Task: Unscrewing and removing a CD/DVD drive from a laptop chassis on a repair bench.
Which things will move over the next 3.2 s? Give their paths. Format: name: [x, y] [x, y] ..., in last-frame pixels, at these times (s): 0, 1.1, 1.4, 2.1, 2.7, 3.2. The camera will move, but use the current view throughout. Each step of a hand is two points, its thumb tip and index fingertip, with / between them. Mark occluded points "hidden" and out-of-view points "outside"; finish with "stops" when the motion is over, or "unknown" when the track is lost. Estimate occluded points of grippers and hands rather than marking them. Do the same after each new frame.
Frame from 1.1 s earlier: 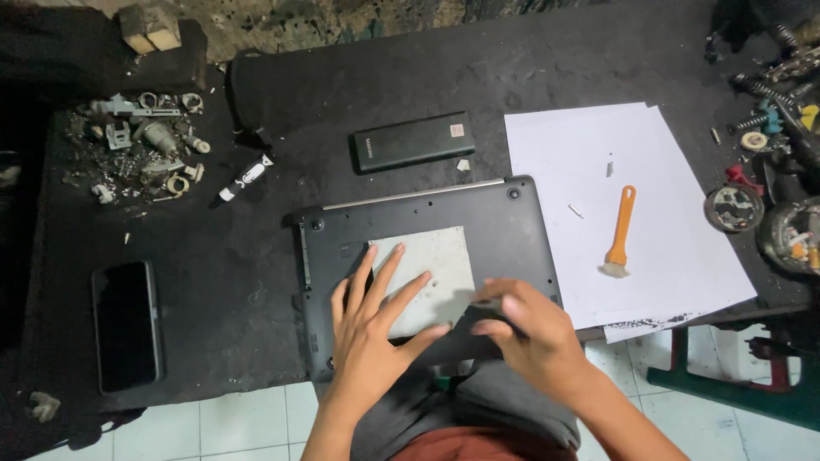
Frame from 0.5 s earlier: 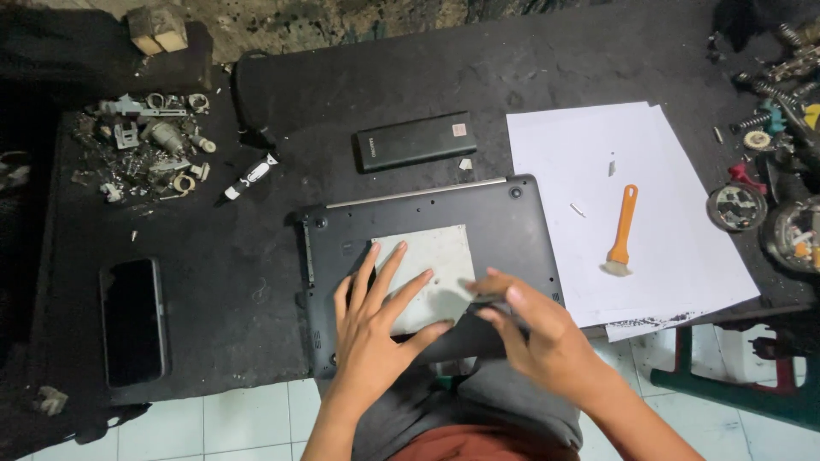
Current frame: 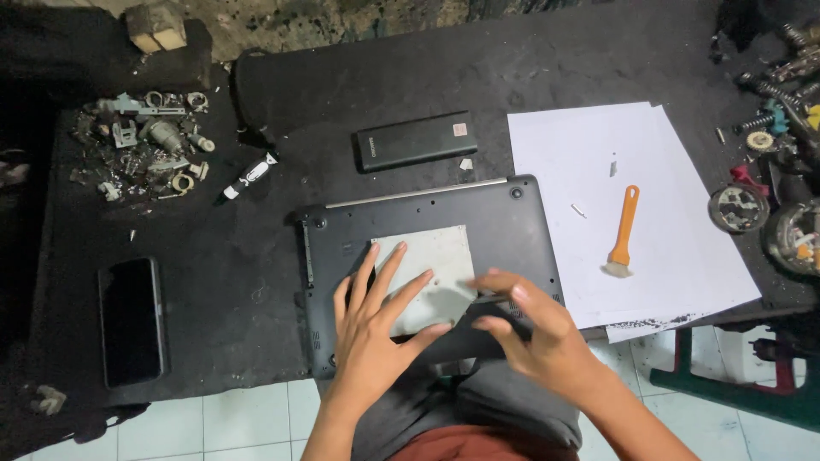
silver CD/DVD drive: [424, 278] [424, 278] [424, 278] [428, 283] [451, 305] [452, 299]
small black screwdriver: [491, 298] [477, 313] [484, 307] [658, 219] [623, 174] hidden
left hand: [447, 323]/[434, 272] [446, 322]/[433, 270] [445, 321]/[434, 269] [457, 297]/[427, 228] [446, 304]/[433, 288] [453, 301]/[427, 295]
right hand: [484, 314]/[517, 299] [484, 315]/[490, 313] [489, 305]/[504, 307] [630, 204]/[654, 181] [606, 161]/[622, 161] [620, 160]/[625, 147]

